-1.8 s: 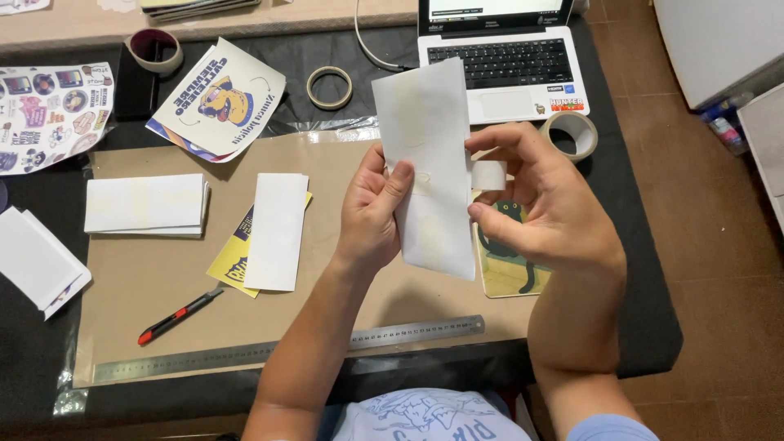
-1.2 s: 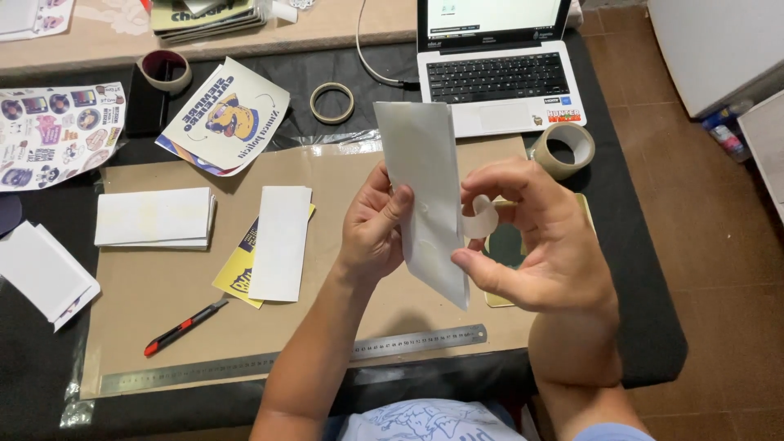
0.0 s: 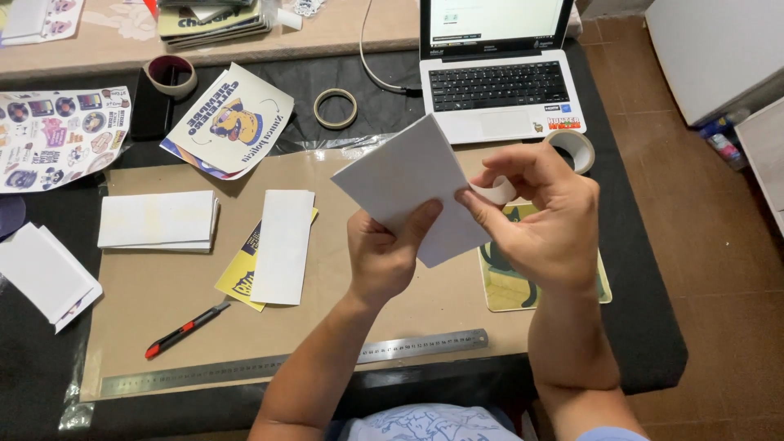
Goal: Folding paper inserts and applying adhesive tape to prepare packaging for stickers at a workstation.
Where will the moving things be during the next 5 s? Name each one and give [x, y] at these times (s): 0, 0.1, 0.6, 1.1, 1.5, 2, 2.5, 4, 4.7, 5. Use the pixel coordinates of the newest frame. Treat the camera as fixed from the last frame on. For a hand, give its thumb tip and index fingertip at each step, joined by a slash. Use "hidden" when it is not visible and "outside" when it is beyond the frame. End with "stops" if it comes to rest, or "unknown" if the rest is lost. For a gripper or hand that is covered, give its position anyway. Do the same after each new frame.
white taped paper packet: [413, 190] [412, 190] [388, 190] [354, 165] [347, 158] [387, 172] [422, 180] [431, 184] [431, 244] [429, 245]
strip of masking tape: [494, 191] [494, 192] [453, 198] [402, 195] [382, 191] hidden hidden hidden hidden hidden
left hand: [433, 208]/[428, 196] [433, 211]/[425, 191] [420, 205]/[423, 208] [389, 185]/[400, 193] [402, 191]/[403, 191] [402, 187]/[412, 180] [424, 210]/[432, 193] [414, 204]/[399, 179] [394, 250]/[404, 246] [397, 257]/[408, 252]
right hand: [459, 193]/[485, 163] [462, 191]/[489, 162] [440, 189]/[456, 162] [405, 203]/[413, 165] [401, 215]/[393, 166] [426, 184]/[461, 127] [463, 171]/[467, 163] [445, 201]/[444, 186] [444, 238]/[431, 238] [444, 233]/[435, 238]

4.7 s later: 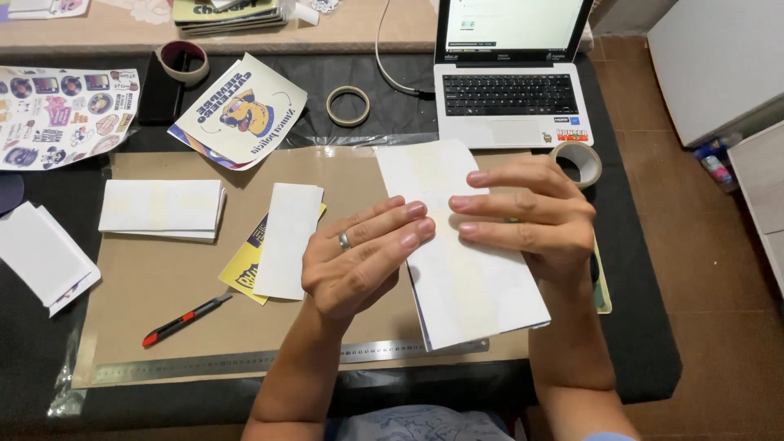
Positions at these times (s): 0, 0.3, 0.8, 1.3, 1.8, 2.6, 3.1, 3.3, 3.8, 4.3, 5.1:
white taped paper packet: [458, 243] [459, 243] [451, 235] [465, 241] [466, 226] [401, 204] [125, 193] [147, 201] [162, 203] stops
white folded paper insert: [288, 241] [288, 241] [288, 241] [288, 241] [288, 241] [288, 241] [288, 241] [288, 241] [283, 238] [285, 234] [367, 171]
yellow skyline-print card: [244, 265] [244, 265] [244, 265] [244, 265] [244, 265] [244, 265] [244, 265] [244, 265] [244, 265] [255, 256] [271, 244]
left hand: [415, 248]/[428, 244] [420, 254]/[433, 250] [410, 238]/[420, 234] [434, 227]/[452, 221] [416, 224]/[429, 212] [383, 215]/[381, 214] [132, 198]/[125, 208] [152, 205]/[130, 219] [279, 239]/[249, 230] [294, 246]/[262, 234] [287, 230]/[278, 208]
right hand: [464, 238]/[452, 237] [467, 233]/[457, 238] [495, 261]/[462, 265] [500, 251]/[483, 258] [532, 276]/[503, 257] [425, 176]/[433, 125] [370, 250]/[362, 214] [349, 253]/[335, 222] [303, 221]/[309, 172] [298, 221]/[303, 183] [403, 161]/[409, 139]

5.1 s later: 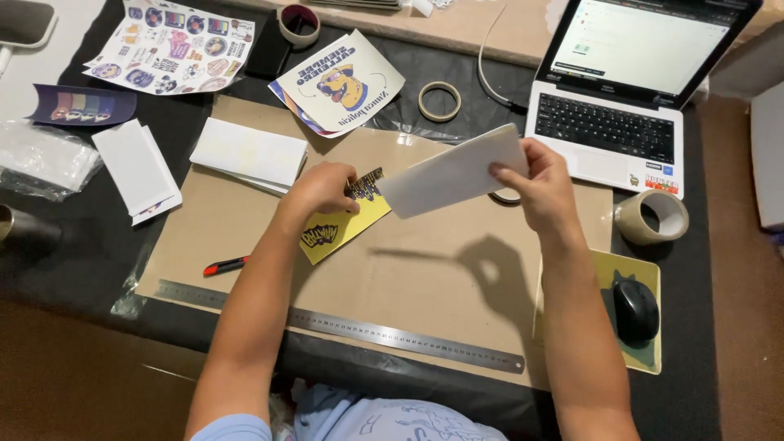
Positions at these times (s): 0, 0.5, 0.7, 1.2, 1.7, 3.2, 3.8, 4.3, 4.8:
white folded paper insert: [453, 173] [476, 147] [470, 164] [502, 125] [525, 164] [565, 231] [509, 239] [508, 217] [545, 199]
yellow skyline-print card: [343, 218] [411, 157] [398, 153] [446, 119] [451, 151] [498, 204] stops
yellow backing card: hidden hidden hidden hidden [523, 144] [516, 269] [487, 267] [497, 213] hidden
left hand: [356, 208]/[352, 186] [436, 165]/[432, 155] [430, 168]/[438, 156] [388, 112]/[481, 111] [486, 188]/[493, 165] [502, 183]/[512, 170] [465, 230]/[493, 184] [493, 184]/[490, 170] [510, 204]/[508, 192]
right hand: [489, 172]/[501, 153] [503, 194]/[533, 175] [498, 203]/[538, 172] [531, 171]/[589, 134] [559, 190]/[602, 168] [562, 246]/[571, 232] [546, 273]/[557, 249] [548, 324]/[536, 272] [575, 253]/[590, 230]

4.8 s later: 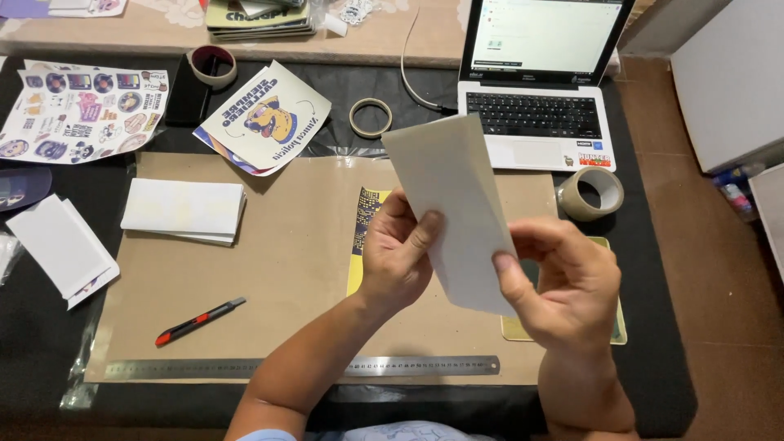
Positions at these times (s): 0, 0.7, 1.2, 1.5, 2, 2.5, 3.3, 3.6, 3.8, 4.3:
white folded paper insert: [456, 211] [480, 201] [473, 202] [467, 208] [463, 225] [466, 229] [471, 215] [440, 190] [447, 183] [451, 184]
left hand: [431, 218]/[429, 205] [462, 239]/[466, 217] [469, 240]/[477, 204] [466, 232]/[465, 202] [465, 233]/[457, 204] [464, 245]/[458, 217] [428, 216]/[428, 201] [380, 192]/[369, 173] [363, 176]/[361, 166] [371, 177]/[368, 162]
right hand: [498, 256]/[507, 230] [529, 214]/[529, 181] [519, 203]/[519, 177] [515, 204]/[516, 194] [515, 213]/[515, 211] [521, 219]/[526, 218] [524, 215]/[533, 197] [512, 216]/[526, 188] [528, 201]/[546, 181] [533, 203]/[555, 177]

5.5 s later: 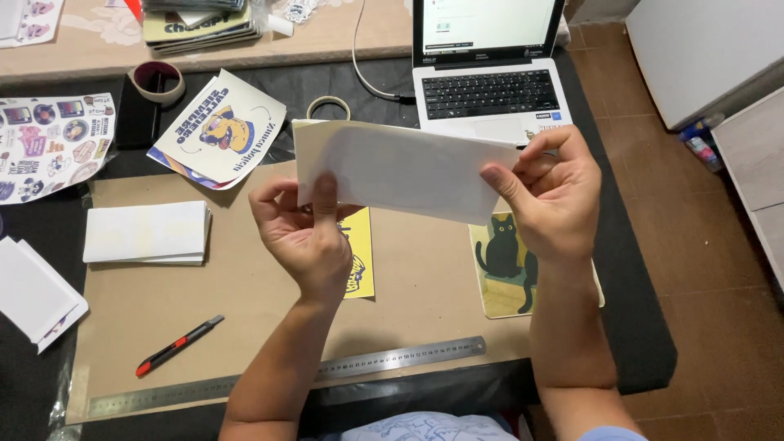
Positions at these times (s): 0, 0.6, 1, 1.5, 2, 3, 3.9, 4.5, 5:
white folded paper insert: [404, 172] [409, 170] [416, 168] [418, 173] [421, 182] [425, 186] [418, 181] [414, 166] [411, 166]
left hand: [323, 183]/[295, 184] [329, 181]/[304, 180] [330, 184]/[307, 184] [327, 184]/[312, 200] [325, 195]/[302, 210] [326, 202]/[306, 217] [322, 193]/[298, 210] [374, 210]/[355, 178] [406, 212]/[398, 208]
right hand: [497, 168]/[528, 156] [511, 154]/[526, 161] [518, 152]/[533, 159] [513, 153]/[542, 161] [526, 167]/[555, 173] [537, 166]/[564, 170] [521, 163]/[537, 160] [482, 182]/[511, 146] [480, 181]/[509, 144]

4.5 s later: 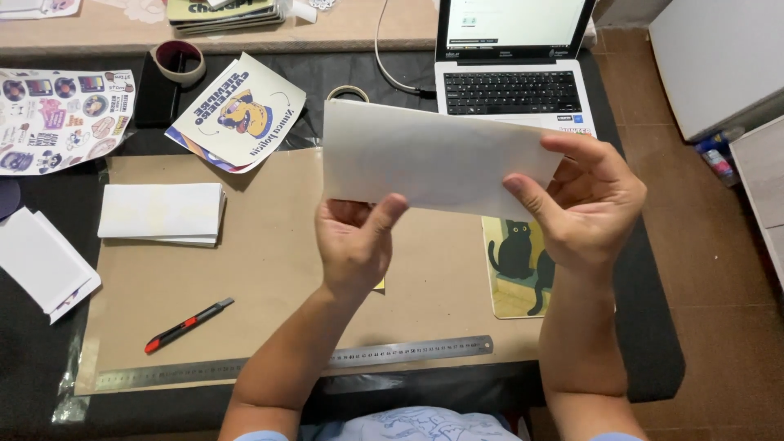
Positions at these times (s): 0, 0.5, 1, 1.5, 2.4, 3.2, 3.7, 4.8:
white folded paper insert: [441, 159] [438, 159] [427, 170] [464, 204] [491, 172] [470, 171] stops
left hand: [397, 202]/[379, 168] [430, 206]/[421, 201] [430, 207]/[430, 198] [461, 235]/[433, 259] [441, 233]/[420, 201] [438, 213]/[433, 200] [435, 215]/[430, 200] [448, 230]/[436, 201]
right hand: [510, 179]/[543, 144] [509, 179]/[541, 142] [498, 187]/[529, 152] [487, 209]/[497, 170] [507, 185]/[521, 171] [501, 195]/[538, 180] [500, 195]/[534, 183] [504, 188]/[534, 173]

